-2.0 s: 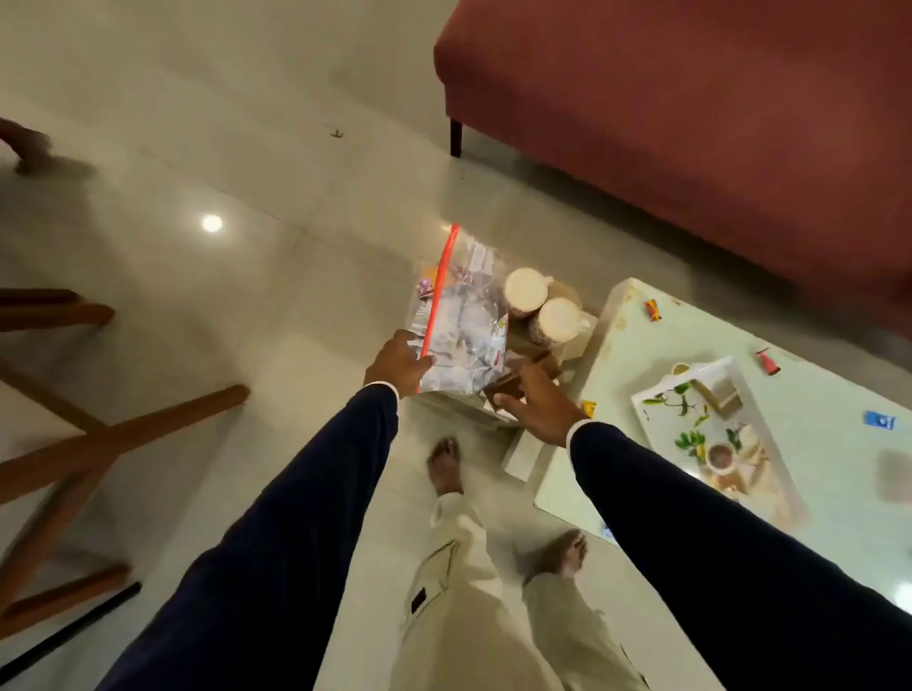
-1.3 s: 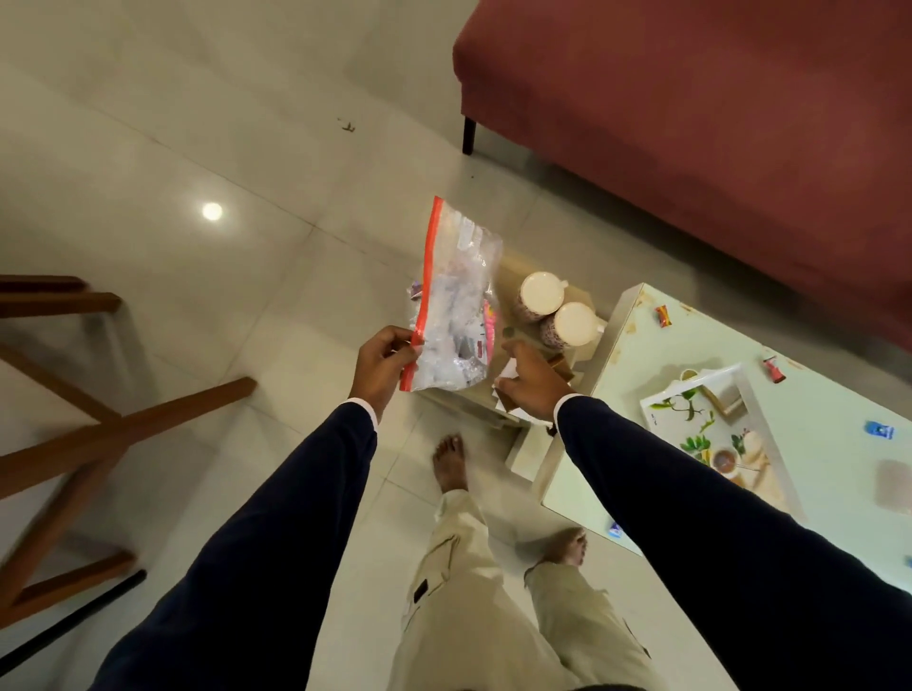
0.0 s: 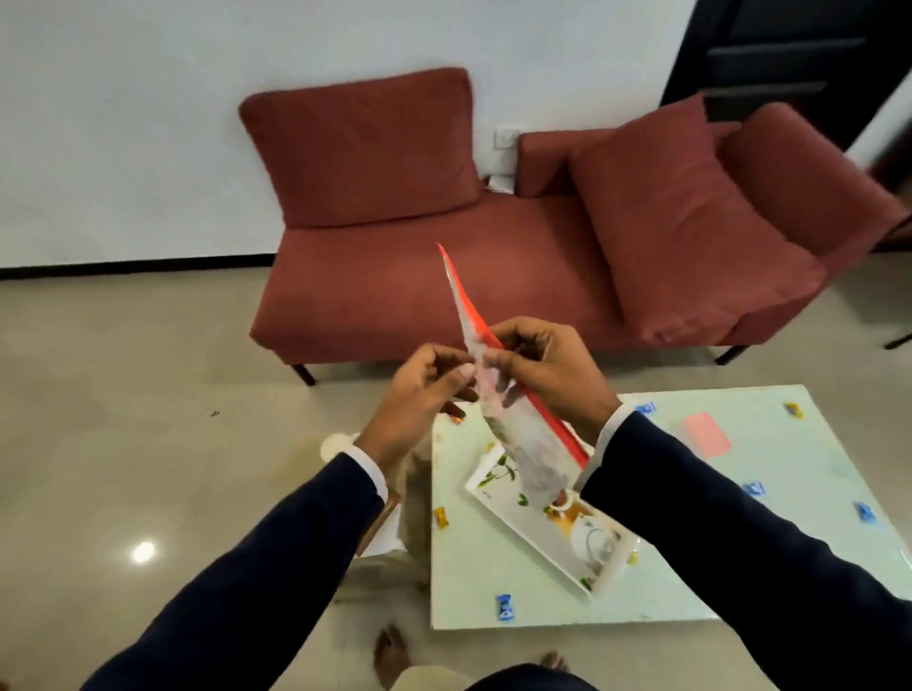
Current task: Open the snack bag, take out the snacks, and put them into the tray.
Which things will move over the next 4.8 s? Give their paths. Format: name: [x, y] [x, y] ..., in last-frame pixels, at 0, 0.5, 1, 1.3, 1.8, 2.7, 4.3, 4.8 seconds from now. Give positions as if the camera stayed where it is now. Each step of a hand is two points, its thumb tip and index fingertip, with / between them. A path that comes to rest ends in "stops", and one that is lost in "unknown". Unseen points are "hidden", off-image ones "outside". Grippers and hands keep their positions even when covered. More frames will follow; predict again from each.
clear zip bag with red seal: [516, 406] [625, 497] [589, 474] [575, 474] [567, 488] [557, 444] hidden [437, 322]
pink and green snack packet: hidden hidden hidden hidden hidden [532, 427] hidden [470, 284]
left hand: [467, 368]/[464, 366] [598, 401]/[607, 409] [577, 400]/[580, 407] [570, 395]/[573, 403] [572, 423]/[572, 421] [492, 369]/[478, 378] unknown
right hand: [484, 357]/[479, 350] [612, 404]/[607, 402] [592, 401]/[592, 403] [583, 398]/[582, 398] [581, 404]/[572, 416] [661, 399]/[671, 399] unknown

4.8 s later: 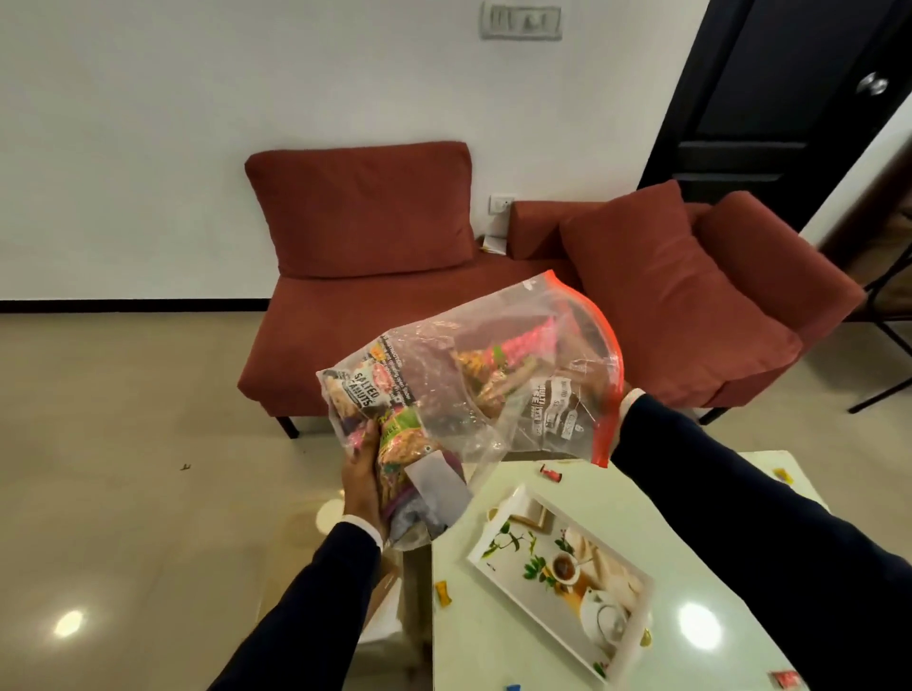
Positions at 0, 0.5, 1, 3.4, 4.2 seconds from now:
clear zip bag with red seal: [470, 399] [396, 424] [418, 496] [538, 577] [435, 521]
pink and green snack packet: [506, 363] [577, 436] [518, 540] hidden [499, 521]
black salted peanuts packet: [365, 385] [311, 423] [346, 508] [487, 529] [565, 490]
pink and green snack packet: [403, 449] [343, 479] [375, 554] [480, 598] [408, 578]
left hand: [378, 424]/[392, 421] [323, 454]/[349, 457] [360, 530]/[375, 528] [459, 561]/[463, 558] [391, 558]/[397, 564]
right hand: [544, 354]/[519, 394] [576, 456]/[582, 436] [519, 542]/[512, 536] [507, 536]/[502, 527] [581, 487]/[580, 480]

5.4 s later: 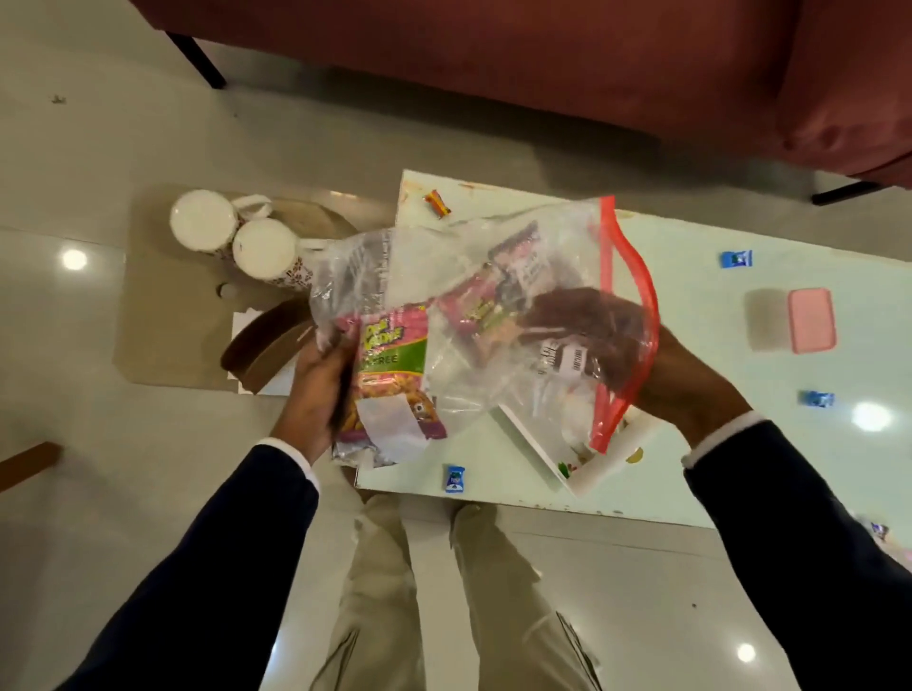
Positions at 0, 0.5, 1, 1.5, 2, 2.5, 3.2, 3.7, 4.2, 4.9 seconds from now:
clear zip bag with red seal: [477, 328] [529, 384] [493, 357] [341, 317] [330, 318] [363, 333] [487, 377] [516, 390] [526, 331] [396, 286]
pink and green snack packet: [390, 378] [454, 399] [540, 337] [567, 341] [505, 354] [510, 348] [505, 355] stops
red and yellow snack packet: hidden hidden [393, 422] [293, 389] [277, 383] [312, 391] [396, 424] [427, 431] [473, 371] [644, 292]
left hand: [360, 329]/[373, 320] [439, 353]/[437, 344] [358, 343]/[368, 330] [244, 330]/[283, 321] [233, 333]/[263, 316] [259, 335]/[291, 322] [356, 328]/[387, 330] [367, 336]/[405, 333] [350, 318]/[376, 313] [256, 298]/[291, 285]

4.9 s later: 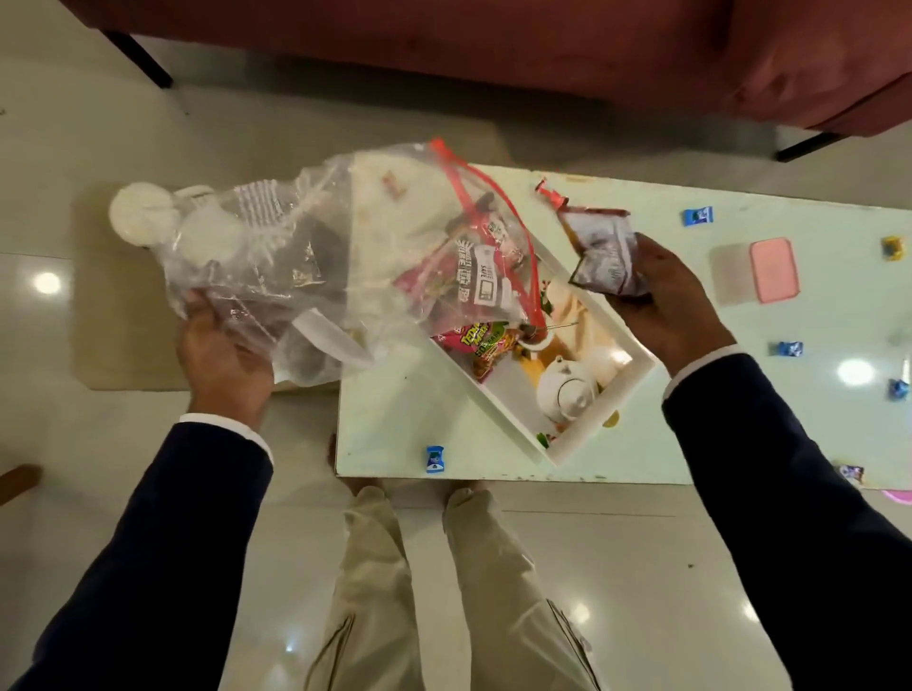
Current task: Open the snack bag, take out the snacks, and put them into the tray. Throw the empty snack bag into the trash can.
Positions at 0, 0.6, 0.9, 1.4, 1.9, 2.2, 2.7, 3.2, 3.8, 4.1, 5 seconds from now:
clear zip bag with red seal: [349, 264] [289, 277] [289, 279] [286, 279] [362, 257] [428, 272] [597, 463] outside outside outside outside
red and yellow snack packet: [601, 251] [531, 285] [519, 267] stops
left hand: [201, 285]/[238, 271] [157, 279]/[196, 275] [166, 277]/[196, 268] [155, 274]/[191, 272] [245, 245]/[275, 215] [241, 248]/[261, 242] [613, 371]/[716, 406] outside outside outside outside
right hand: [616, 252]/[604, 238] [538, 275]/[546, 271] [553, 209]/[564, 231] [494, 282]/[521, 291] [510, 279]/[485, 274] [580, 358]/[603, 324] [630, 499]/[639, 365] outside outside outside outside

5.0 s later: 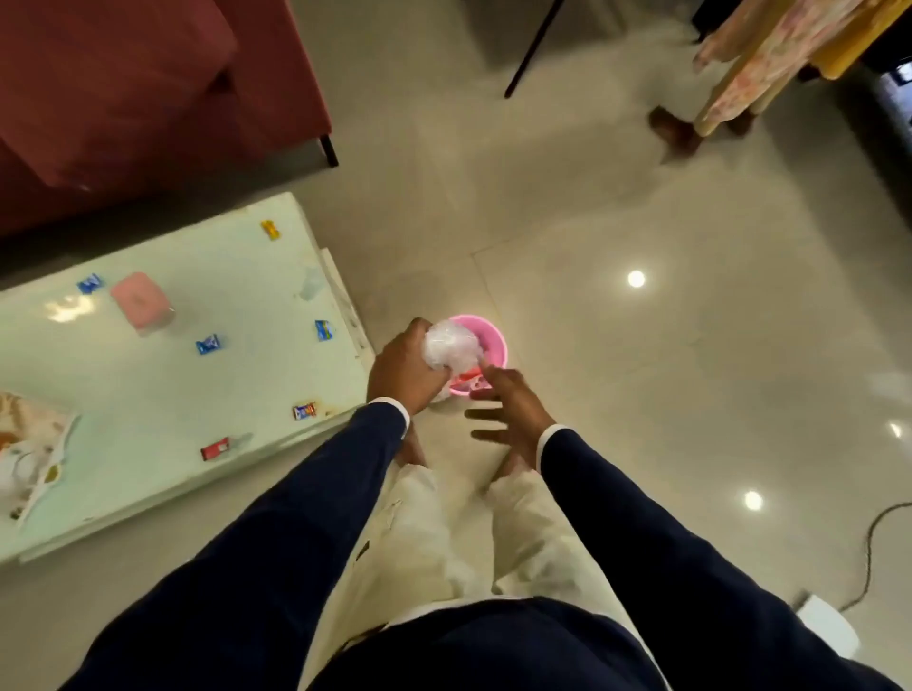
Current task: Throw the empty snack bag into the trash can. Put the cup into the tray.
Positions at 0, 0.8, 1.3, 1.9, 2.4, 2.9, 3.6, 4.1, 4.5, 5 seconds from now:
left hand: [450, 368]/[437, 333] [478, 366]/[463, 348] [439, 385]/[427, 365] [432, 380]/[420, 355] [414, 369]/[386, 338] [183, 524]/[111, 503] outside outside outside outside
right hand: [477, 361]/[478, 371] [473, 355]/[481, 342] [485, 353]/[467, 347] [485, 365]/[466, 338] [453, 342]/[432, 293] [242, 460]/[151, 399] outside outside outside outside

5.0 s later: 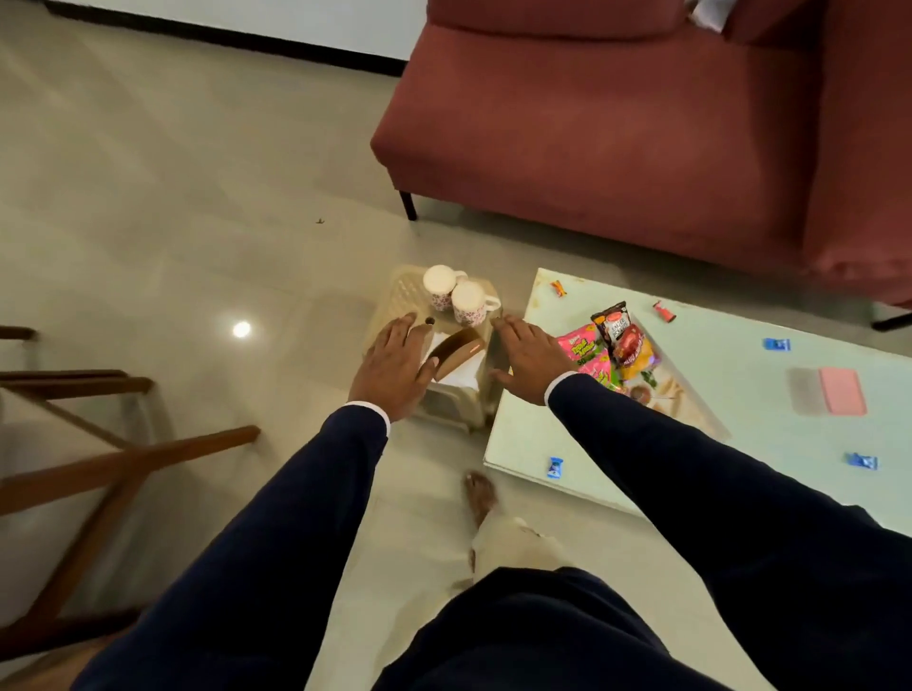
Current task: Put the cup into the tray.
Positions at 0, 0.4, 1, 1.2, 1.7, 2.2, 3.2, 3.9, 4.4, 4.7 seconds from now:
white mug with red flowers: [440, 285] [440, 285] [442, 284] [442, 285] [423, 258] [466, 326] [662, 446] [636, 428] [630, 419] [629, 415]
white mug with red flowers: [470, 302] [470, 302] [467, 301] [467, 304] [500, 288] [580, 401] [813, 499] [682, 393] [657, 381] [656, 380]
left hand: [431, 357]/[426, 328] [423, 317]/[428, 295] [440, 302]/[447, 266] [440, 306]/[447, 268] [426, 268]/[412, 239] [454, 330]/[462, 312] [669, 454]/[639, 425] [649, 451]/[642, 411] [630, 444]/[642, 403] [626, 436]/[637, 393]
right hand: [488, 372]/[497, 322] [467, 319]/[479, 281] [454, 313]/[463, 278] [454, 320]/[463, 285] [488, 283]/[517, 276] [606, 389]/[582, 387] [844, 488]/[813, 479] [679, 403]/[691, 377] [647, 396]/[657, 362] [645, 396]/[657, 361]

